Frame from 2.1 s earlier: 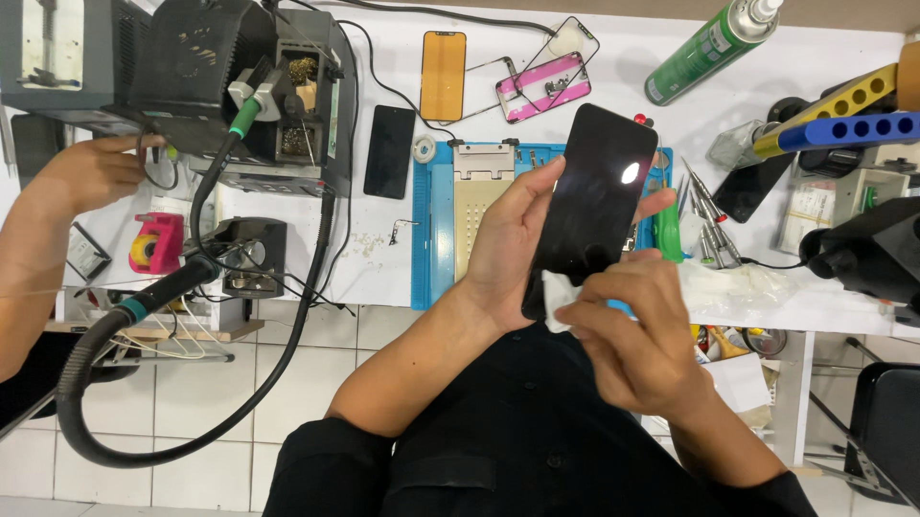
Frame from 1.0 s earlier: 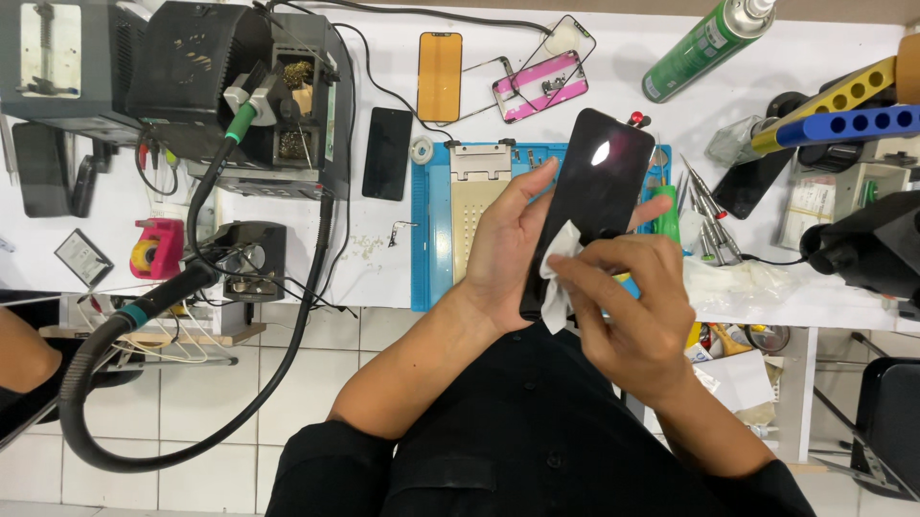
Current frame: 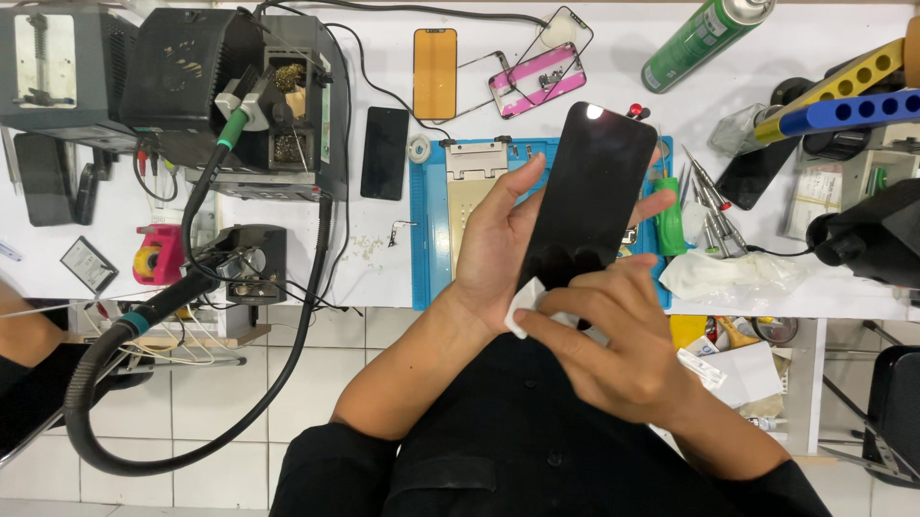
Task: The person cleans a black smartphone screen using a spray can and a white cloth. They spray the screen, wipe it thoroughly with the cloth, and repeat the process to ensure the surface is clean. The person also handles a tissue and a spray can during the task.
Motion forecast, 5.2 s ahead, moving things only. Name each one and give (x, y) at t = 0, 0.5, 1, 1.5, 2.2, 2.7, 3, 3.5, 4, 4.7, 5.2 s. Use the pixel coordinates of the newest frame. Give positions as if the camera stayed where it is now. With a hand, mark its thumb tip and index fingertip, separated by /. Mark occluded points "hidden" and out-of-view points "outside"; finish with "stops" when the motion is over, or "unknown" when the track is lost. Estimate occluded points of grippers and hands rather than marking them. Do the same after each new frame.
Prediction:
white cleaning cloth: (528, 306) (543, 293) (561, 260) (571, 232) (553, 233) (540, 246) (560, 225) (572, 217) (571, 219) (564, 227) (567, 230)
left hand: (541, 168)/(603, 172) (545, 169)/(613, 179) (547, 171)/(618, 188) (546, 173)/(616, 190) (543, 166)/(610, 187) (542, 163)/(611, 185) (540, 165)/(597, 184) (531, 162)/(605, 176) (526, 159)/(602, 170) (524, 159)/(601, 168) (523, 157)/(603, 175)
right hand: (554, 317)/(525, 315) (565, 308)/(537, 305) (577, 262)/(555, 261) (570, 236)/(566, 236) (556, 251)/(545, 247) (537, 260)/(541, 254) (550, 240)/(554, 237) (556, 232)/(571, 244) (545, 238)/(559, 241) stops

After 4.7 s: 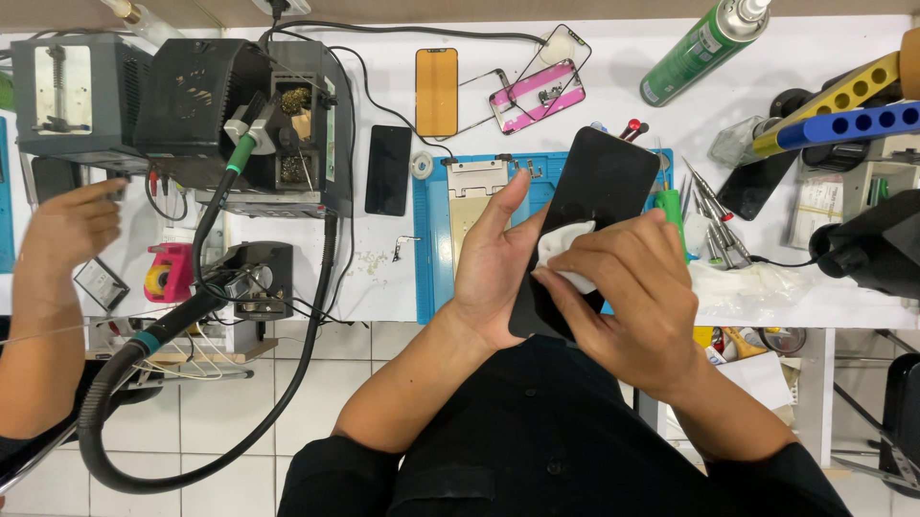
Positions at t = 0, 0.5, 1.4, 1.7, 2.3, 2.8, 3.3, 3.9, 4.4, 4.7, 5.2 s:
black smartphone: (584, 237) (583, 237) (579, 240) (566, 225) (567, 230) (551, 231) (557, 240) (571, 246) stops
white cleaning cloth: (565, 250) (568, 253) (605, 244) (625, 258) (614, 281) (637, 256) (550, 254) (558, 257) (560, 254) (566, 249) (566, 245)
left hand: (525, 182)/(601, 191) (524, 181)/(603, 199) (526, 179)/(601, 204) (539, 183)/(621, 155) (538, 213)/(591, 202) (528, 235)/(581, 205) (522, 198)/(578, 209) (496, 184)/(589, 203) stops
right hand: (546, 263)/(559, 269) (550, 265)/(564, 269) (596, 256)/(607, 260) (645, 253)/(644, 247) (595, 265)/(607, 267) (643, 260)/(644, 256) (537, 282)/(546, 279) (533, 284)/(548, 282) (537, 279)/(552, 281) (540, 275)/(556, 276) (539, 272)/(556, 274)

